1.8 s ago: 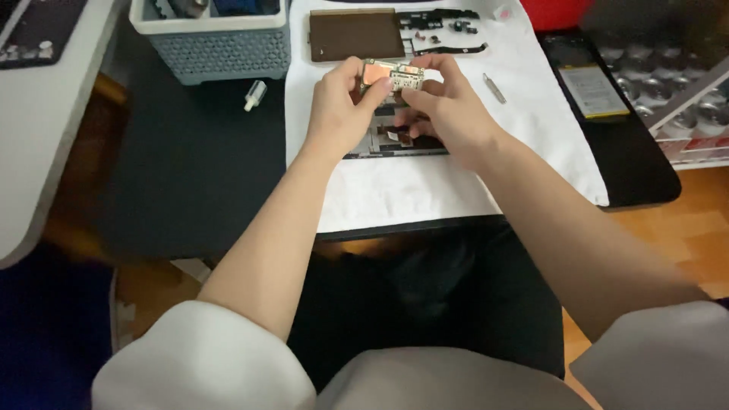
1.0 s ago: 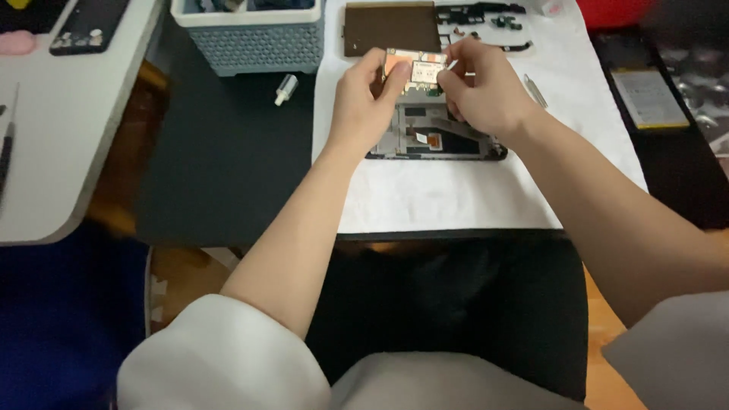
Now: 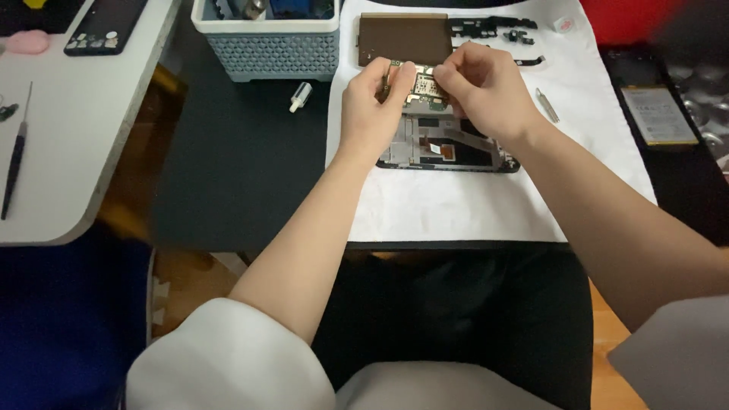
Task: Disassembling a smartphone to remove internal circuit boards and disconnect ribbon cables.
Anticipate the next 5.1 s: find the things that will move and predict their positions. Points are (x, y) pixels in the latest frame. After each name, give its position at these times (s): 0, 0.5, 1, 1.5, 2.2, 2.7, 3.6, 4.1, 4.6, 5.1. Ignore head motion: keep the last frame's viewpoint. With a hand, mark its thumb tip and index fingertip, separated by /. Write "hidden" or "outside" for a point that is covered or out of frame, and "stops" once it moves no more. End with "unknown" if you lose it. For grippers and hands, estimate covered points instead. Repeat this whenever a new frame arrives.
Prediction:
green circuit board with copper foil: (419, 85) (498, 6) (555, 51) (521, 56) (560, 69) stops
opened smartphone frame: (444, 143) (444, 143) (444, 143) (444, 143) (444, 143) (447, 143) (441, 148) (449, 127) (444, 131) (450, 147)
left hand: (409, 66)/(386, 97) (386, 64)/(390, 55) (394, 76)/(405, 72) (395, 83)/(409, 81) (367, 129)/(369, 116) (394, 149)/(385, 114) (386, 160)/(396, 119) (426, 161)/(407, 98) (422, 167)/(399, 94) (431, 151)/(439, 136)
right hand: (438, 69)/(448, 87) (525, 9)/(523, 7) (582, 64)/(577, 52) (537, 68)/(538, 53) (406, 155)/(403, 119) (422, 147)/(410, 127) (454, 159)/(455, 133) (509, 138)/(484, 105) (443, 135)/(442, 125) (449, 134)/(437, 140)

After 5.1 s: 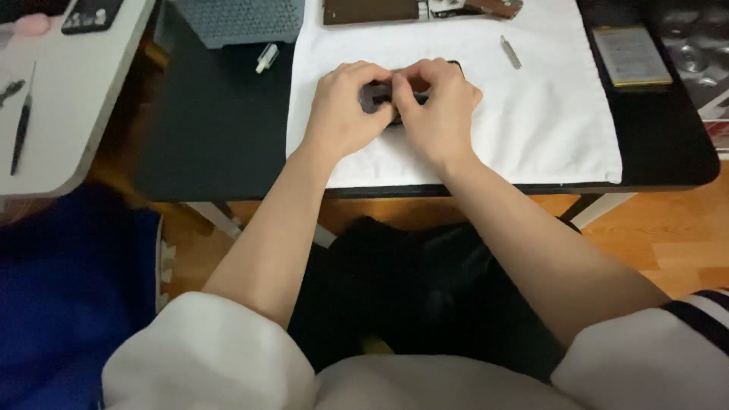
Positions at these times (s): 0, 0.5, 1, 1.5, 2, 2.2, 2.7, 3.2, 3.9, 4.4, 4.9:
opened smartphone frame: (410, 97) (397, 95) (393, 98) (404, 93) (399, 96) (400, 95) (400, 96) (397, 96) (397, 97) (397, 97) (391, 101)
left hand: (388, 101)/(396, 85) (398, 100)/(394, 99) (402, 104)/(391, 97) (394, 89)/(385, 84) (379, 83)/(368, 88) (380, 91)/(364, 96) (392, 99)/(372, 108) (370, 89)/(368, 101) (358, 72)/(364, 76) (336, 76)/(340, 60) (352, 134)/(339, 60)
right hand: (400, 80)/(392, 88) (399, 82)/(397, 98) (400, 70)/(407, 73) (397, 98)/(416, 65) (388, 127)/(405, 70) (387, 128)/(405, 72) (386, 128)/(405, 79) (386, 126)/(406, 84) (394, 111)/(407, 95) (441, 70)/(446, 73) (438, 67)/(450, 81)

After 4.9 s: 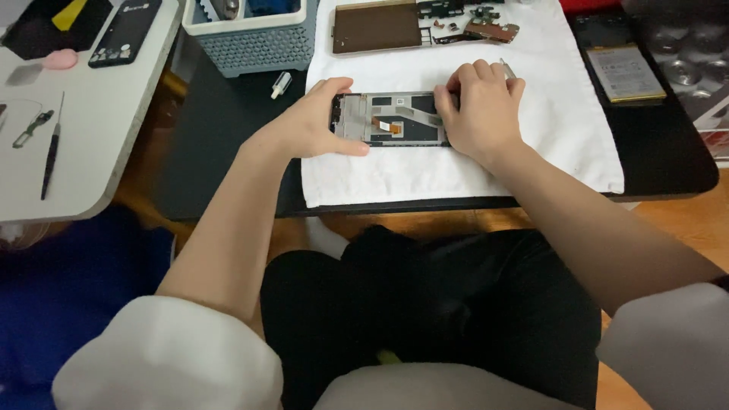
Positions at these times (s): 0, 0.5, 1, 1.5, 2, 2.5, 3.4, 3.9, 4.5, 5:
small silver screwdriver bit: (507, 68) (507, 68) (507, 68) (507, 68) (507, 68) (507, 68) (510, 68) (516, 72) (489, 86) (454, 99)
left hand: (364, 151)/(349, 83) (367, 154)/(360, 89) (366, 153)/(360, 95) (367, 151)/(358, 95) (365, 152)/(353, 97) (362, 146)/(329, 91) (360, 147)/(327, 93) (357, 142)/(332, 97) stops
right hand: (443, 86)/(454, 99) (438, 82)/(456, 95) (435, 82)/(457, 96) (443, 81)/(448, 92) (412, 111)/(421, 91) (427, 100)/(428, 96) (512, 70)/(526, 82) (519, 80)/(530, 89) (512, 92)/(509, 95) (438, 100)/(438, 93)

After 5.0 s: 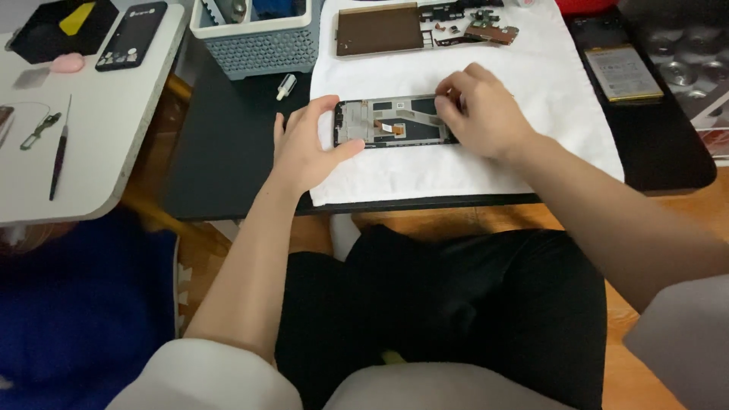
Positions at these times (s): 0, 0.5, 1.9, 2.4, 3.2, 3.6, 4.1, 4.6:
opened smartphone frame: (400, 122) (402, 121) (397, 120) (425, 118) (396, 120) stops
small silver screwdriver bit: (456, 100) hidden hidden hidden (492, 90) stops
left hand: (359, 143)/(340, 102) (382, 149)/(331, 89) (379, 148)/(333, 103) (420, 114)/(420, 107) (371, 114)/(378, 122) (352, 112)/(358, 99) (350, 118)/(362, 106) (350, 115)/(354, 96)
right hand: (440, 101)/(439, 95) (443, 98)/(439, 91) (446, 102)/(449, 90) (446, 108)/(449, 104) (494, 51)/(489, 36) (507, 39)/(511, 43) (507, 49)/(514, 39) (509, 53)/(517, 38)

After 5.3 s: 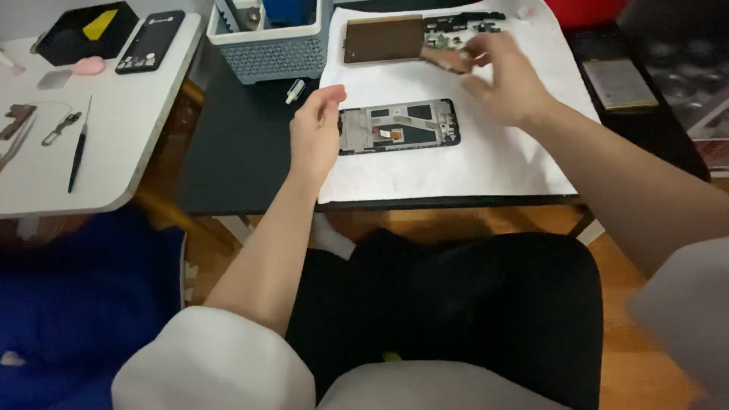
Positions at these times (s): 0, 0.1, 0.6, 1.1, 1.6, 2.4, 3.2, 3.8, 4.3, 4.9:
green circuit board with copper foil: (447, 58) (418, 74) (362, 120) (352, 123) (343, 123) (341, 118) (530, 43) (526, 42) (512, 47) (503, 49)
left hand: (328, 102)/(344, 91) (332, 108)/(346, 94) (327, 114)/(339, 103) (331, 111)/(338, 123) (338, 112)/(331, 141) (336, 109)/(346, 150) (381, 134)/(352, 104) (375, 133)/(355, 110) (373, 131)/(355, 112) (395, 121)/(351, 109)
right hand: (466, 78)/(468, 50) (442, 93)/(440, 63) (396, 123)/(379, 106) (373, 114)/(370, 93) (355, 117)/(377, 121) (358, 107)/(368, 119) (545, 46)/(551, 50) (550, 43)/(525, 48) (525, 68)/(544, 31) (417, 118)/(410, 108)

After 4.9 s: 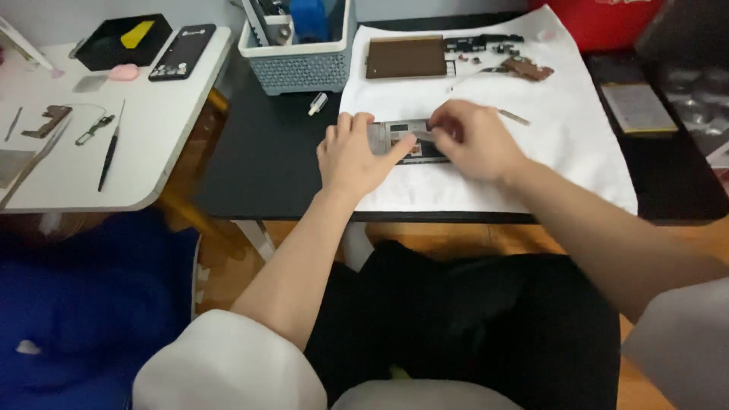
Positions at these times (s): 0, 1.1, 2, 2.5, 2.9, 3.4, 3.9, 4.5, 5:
left hand: (417, 136)/(373, 123) (387, 142)/(383, 150) (371, 138)/(380, 140) (355, 144)/(385, 147) (356, 144)/(384, 149) (367, 141)/(383, 144) (373, 144)/(382, 141) (384, 145)/(380, 144) (388, 148)/(381, 145)
right hand: (437, 134)/(431, 124) (436, 150)/(416, 147) (419, 161)/(399, 144) (412, 166)/(390, 150) (412, 167)/(390, 149) (412, 167)/(388, 153) (413, 172)/(395, 151) (412, 170)/(402, 152) (414, 171)/(405, 147)

